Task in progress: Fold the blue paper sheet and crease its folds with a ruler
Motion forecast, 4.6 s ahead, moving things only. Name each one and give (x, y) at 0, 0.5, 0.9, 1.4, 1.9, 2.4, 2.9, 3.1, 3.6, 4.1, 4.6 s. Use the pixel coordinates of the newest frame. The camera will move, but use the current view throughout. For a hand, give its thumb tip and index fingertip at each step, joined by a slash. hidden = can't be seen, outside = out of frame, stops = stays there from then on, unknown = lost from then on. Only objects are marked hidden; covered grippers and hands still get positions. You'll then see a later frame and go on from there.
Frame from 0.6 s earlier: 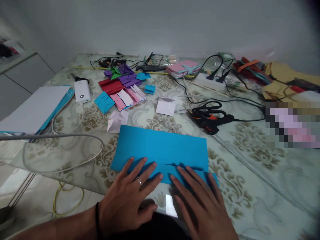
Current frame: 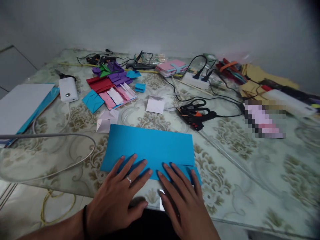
left hand: (138, 194)/(153, 172) (138, 195)/(153, 172) (139, 198)/(152, 173) (133, 204)/(143, 172) (138, 204)/(145, 174) (135, 194)/(157, 180) (137, 198)/(158, 176) (136, 195)/(158, 176) (142, 186)/(161, 180) (145, 180)/(160, 180) (144, 189)/(161, 184)
right hand: (164, 192)/(156, 172) (164, 193)/(158, 173) (164, 194)/(157, 174) (164, 195)/(158, 174) (164, 193)/(157, 173) (168, 193)/(159, 173) (169, 188)/(160, 171) (188, 177)/(180, 161) (188, 173)/(178, 161) (197, 157)/(196, 140) (182, 144)/(186, 141)

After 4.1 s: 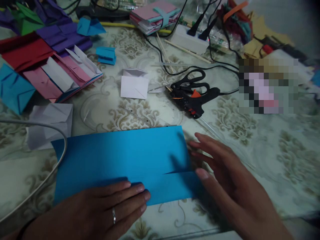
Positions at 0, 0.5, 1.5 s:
large blue paper sheet: (124, 167) (126, 171) (153, 171)
left hand: (123, 227)/(147, 212) outside/(149, 220) (149, 228)/(162, 188)
right hand: (196, 167)/(194, 141) (176, 152)/(179, 142) (243, 174)/(240, 169)

